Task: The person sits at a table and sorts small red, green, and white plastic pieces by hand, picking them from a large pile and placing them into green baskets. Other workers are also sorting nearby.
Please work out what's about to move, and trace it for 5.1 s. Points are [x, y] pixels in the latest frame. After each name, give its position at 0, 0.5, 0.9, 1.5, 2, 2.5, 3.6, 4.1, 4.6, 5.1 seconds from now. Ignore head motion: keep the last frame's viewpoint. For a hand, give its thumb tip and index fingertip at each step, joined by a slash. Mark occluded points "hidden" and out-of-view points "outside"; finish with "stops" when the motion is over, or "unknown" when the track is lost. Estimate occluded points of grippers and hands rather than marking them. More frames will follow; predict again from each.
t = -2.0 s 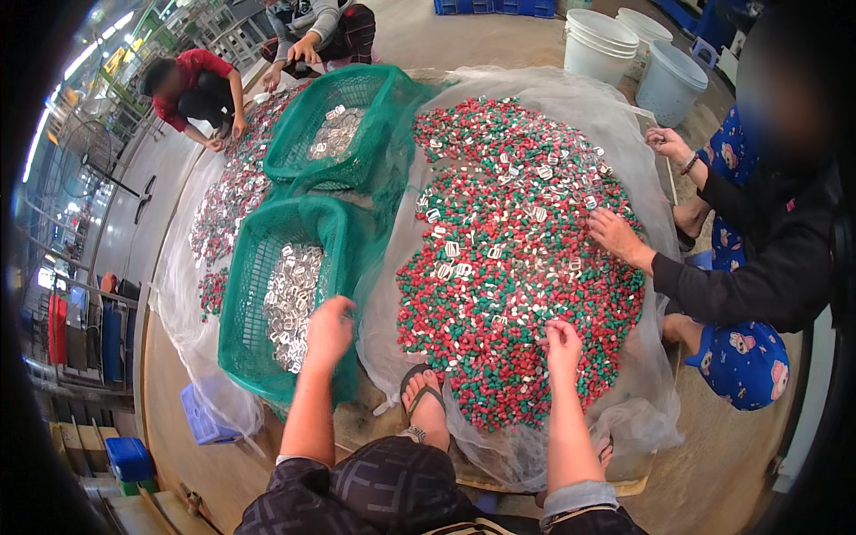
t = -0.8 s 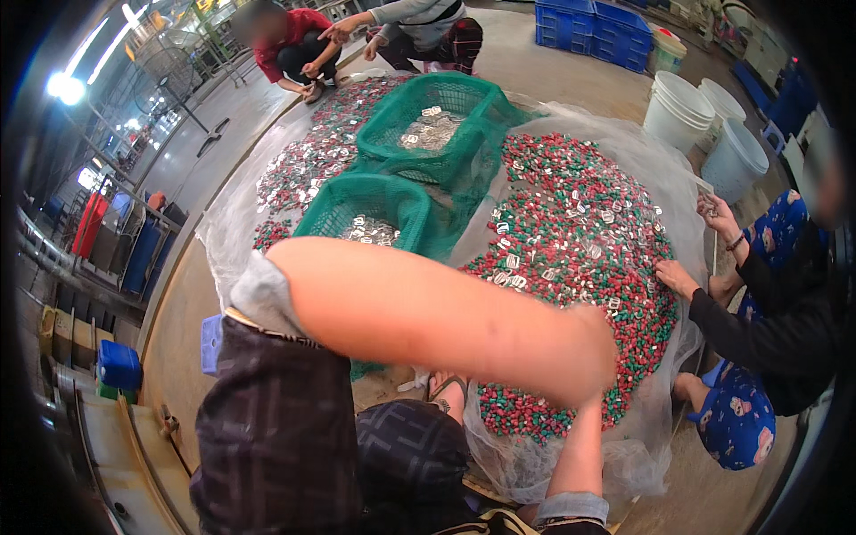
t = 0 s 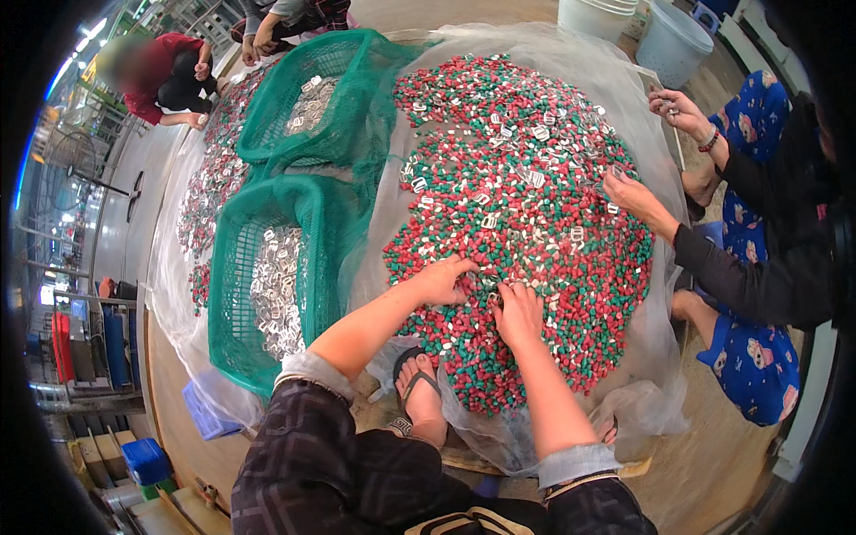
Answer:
bunch of silver metal buckles: hidden hidden hidden [531, 313] [536, 307] [511, 309] [497, 333] [509, 340] stops
left hand: [464, 298]/[478, 268] [458, 291]/[467, 268] [456, 298]/[460, 285] [475, 301]/[481, 284] [486, 304]/[481, 295] [501, 300]/[492, 296] [465, 346]/[462, 332] [463, 318]/[463, 311] [477, 311]/[482, 301] [487, 312]/[488, 305]
right hand: [499, 306]/[503, 290] [502, 320]/[511, 298] [496, 328]/[510, 324] [536, 303]/[537, 309] [548, 295]/[546, 300] [530, 293]/[517, 300] [501, 315]/[493, 326] [509, 319]/[497, 336] [525, 311]/[499, 327] [536, 305]/[502, 313]

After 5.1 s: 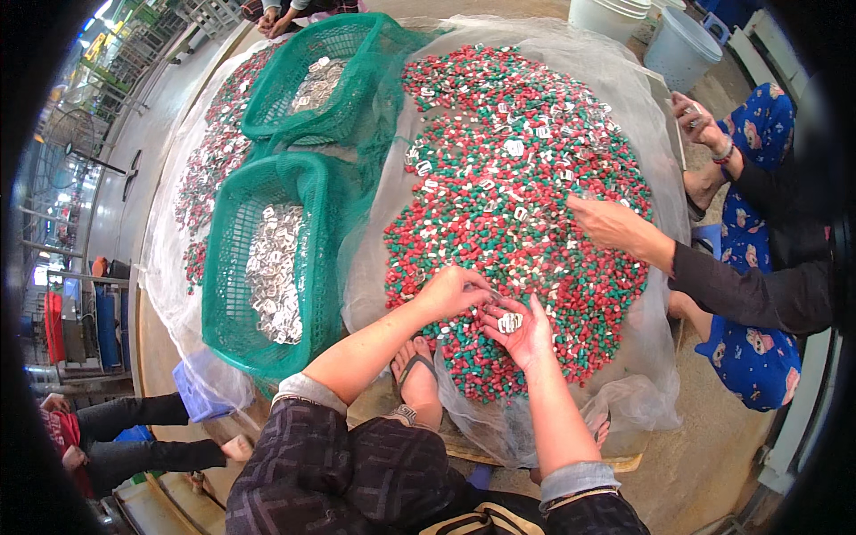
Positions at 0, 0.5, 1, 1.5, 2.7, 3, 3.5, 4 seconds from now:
bunch of silver metal buckles: [510, 322] [502, 334] [480, 333] [481, 331] [509, 334] [491, 331] [500, 331] [509, 333]
small bunch of silver metal buckles: hidden hidden hidden hidden hidden hidden [437, 313] [460, 306]
left hand: [485, 297]/[486, 291] [421, 317]/[411, 307] [460, 327]/[452, 320] [458, 318]/[453, 315] [423, 286]/[418, 280] [472, 320]/[476, 318] [428, 268]/[467, 289] [466, 317]/[458, 298]
right hand: [535, 293]/[500, 299] [506, 305]/[494, 317] [482, 314]/[477, 320] [481, 311]/[477, 316] [506, 310]/[499, 316] [505, 306]/[480, 315] [500, 307]/[494, 311] [510, 306]/[500, 315]

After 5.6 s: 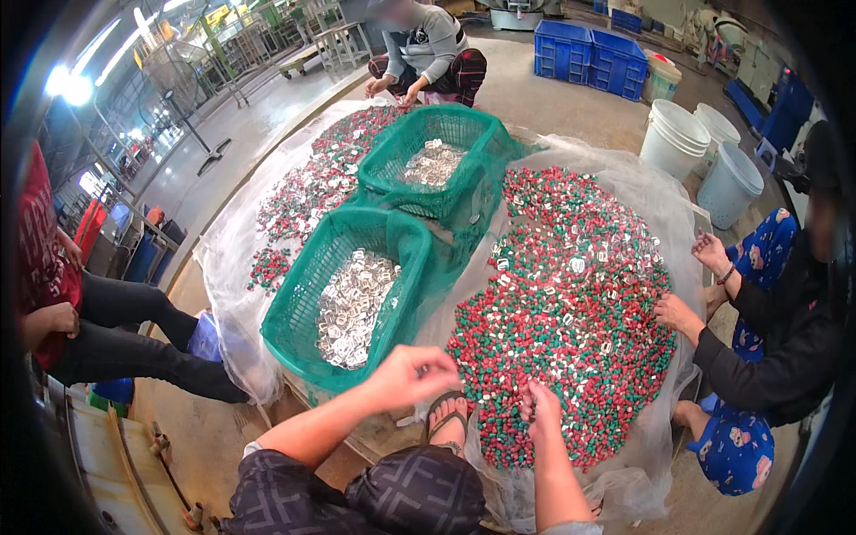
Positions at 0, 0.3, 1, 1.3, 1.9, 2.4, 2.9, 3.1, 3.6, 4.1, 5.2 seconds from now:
bunch of silver metal buckles: [528, 405] [529, 404] [522, 407] [528, 397] [500, 397] hidden hidden hidden hidden hidden hidden
small bunch of silver metal buckles: [425, 370] [437, 342] hidden hidden hidden hidden hidden hidden hidden hidden hidden
left hand: [456, 382]/[453, 376] [454, 357]/[450, 352] [448, 267]/[445, 264] [490, 251]/[482, 234] [494, 409]/[492, 394] [445, 265]/[438, 240] [502, 254]/[504, 244] [472, 218]/[466, 204] [492, 221]/[494, 218] [530, 298]/[522, 277] [496, 278]/[500, 269]
right hand: [532, 386]/[525, 394] [531, 382]/[527, 390] [516, 389]/[516, 395] [532, 375]/[522, 382] [518, 373]/[495, 378] [572, 375]/[582, 371] [594, 400]/[614, 389] [593, 400]/[613, 391] [592, 391]/[608, 383] [586, 387]/[602, 376] [575, 365]/[583, 356]

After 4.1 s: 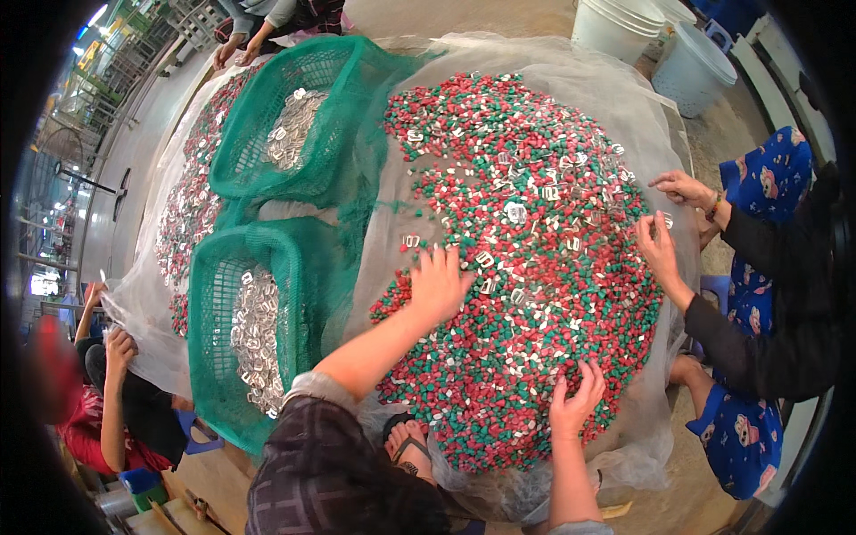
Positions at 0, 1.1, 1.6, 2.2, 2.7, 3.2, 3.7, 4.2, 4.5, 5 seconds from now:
bunch of silver metal buckles: hidden hidden hidden [566, 349] [563, 353] [563, 359] [551, 347] [540, 336] [541, 337] [571, 355]
left hand: [468, 277]/[451, 250] [420, 253]/[423, 240] [458, 267]/[470, 263] [457, 268]/[467, 270] [481, 275]/[472, 269] [507, 299]/[502, 296] [465, 338]/[465, 324] [435, 330]/[423, 323] [432, 290]/[422, 286] [454, 272]/[444, 276]
right hand: [565, 380]/[582, 364] [545, 350]/[555, 337] [535, 326]/[543, 313] [574, 332]/[568, 337] [583, 337]/[561, 336] [573, 337]/[561, 340] [528, 338]/[528, 339] [541, 344]/[549, 335] [538, 347]/[548, 340] [573, 342]/[575, 339]

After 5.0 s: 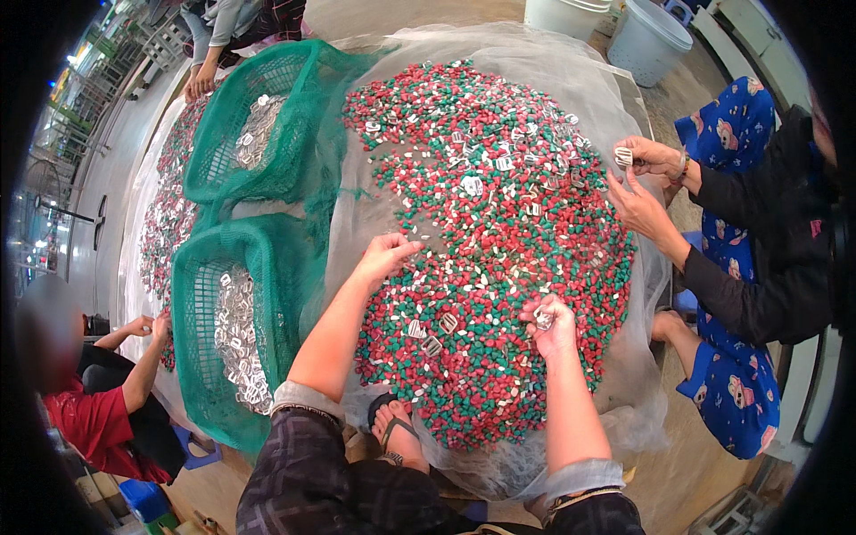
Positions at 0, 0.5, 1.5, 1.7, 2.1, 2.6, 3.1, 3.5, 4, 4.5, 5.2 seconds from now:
bunch of silver metal buckles: [543, 318] [521, 271] [539, 329] [542, 338] [523, 346] [543, 351] [534, 351] [529, 355] [543, 359] [532, 360] [511, 367]
small bunch of silver metal buckles: hidden hidden hidden hidden hidden hidden hidden hidden hidden [444, 316] [424, 343]
left hand: [417, 249]/[407, 254] [479, 262]/[494, 251] [497, 315]/[489, 301] [487, 319]/[474, 303] [473, 301]/[456, 289] [469, 294]/[457, 286] [483, 306]/[482, 299] [524, 330]/[528, 316] [507, 336]/[504, 332] [448, 326]/[443, 311] [426, 343]/[418, 342]
right hand: [543, 305]/[545, 302] [525, 278]/[527, 270] [543, 332]/[543, 336] [547, 335]/[548, 338] [510, 350]/[516, 348] [547, 341]/[549, 339] [544, 324]/[523, 331] [545, 329]/[526, 330] [544, 333]/[534, 335] [545, 329]/[520, 341] [520, 339]/[497, 346]

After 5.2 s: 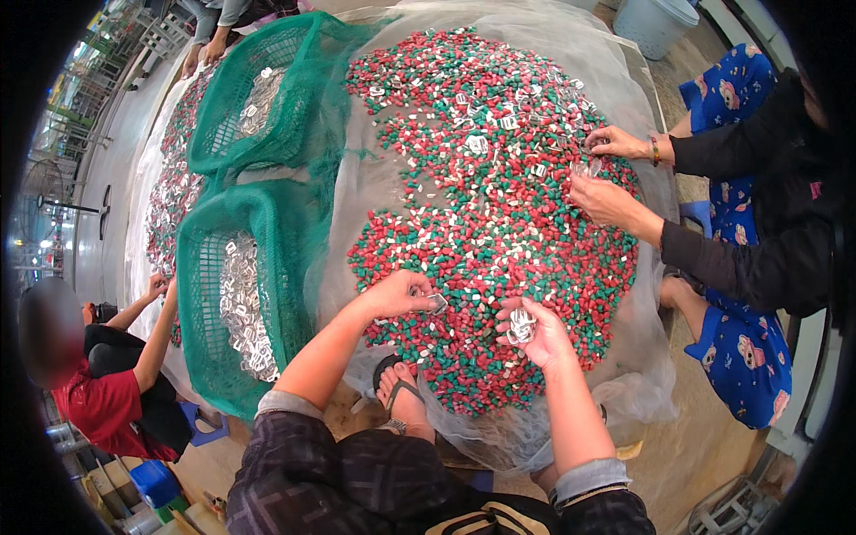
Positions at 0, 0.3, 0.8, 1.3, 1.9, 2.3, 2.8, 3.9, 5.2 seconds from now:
bunch of silver metal buckles: [520, 326] [517, 326] [499, 331] [489, 337] [503, 327] [485, 323] [487, 321] [494, 325] [511, 319]
small bunch of silver metal buckles: [432, 301] [431, 298] [440, 299] [448, 301] [436, 303] [420, 282] [408, 280] hidden hidden
left hand: [433, 301]/[425, 300] [421, 284]/[430, 288] [436, 291]/[440, 298] [449, 296]/[447, 297] [439, 315]/[430, 295] [423, 298]/[412, 279] [413, 292]/[410, 282] [273, 122]/[276, 125] [467, 301]/[467, 298]
right hand: [529, 297]/[506, 304] [527, 297]/[502, 305] [523, 291]/[480, 304] [493, 309]/[472, 313] [507, 311]/[498, 304] [493, 317]/[481, 304] [505, 318]/[483, 301] [497, 312]/[493, 312] [516, 300]/[503, 294]

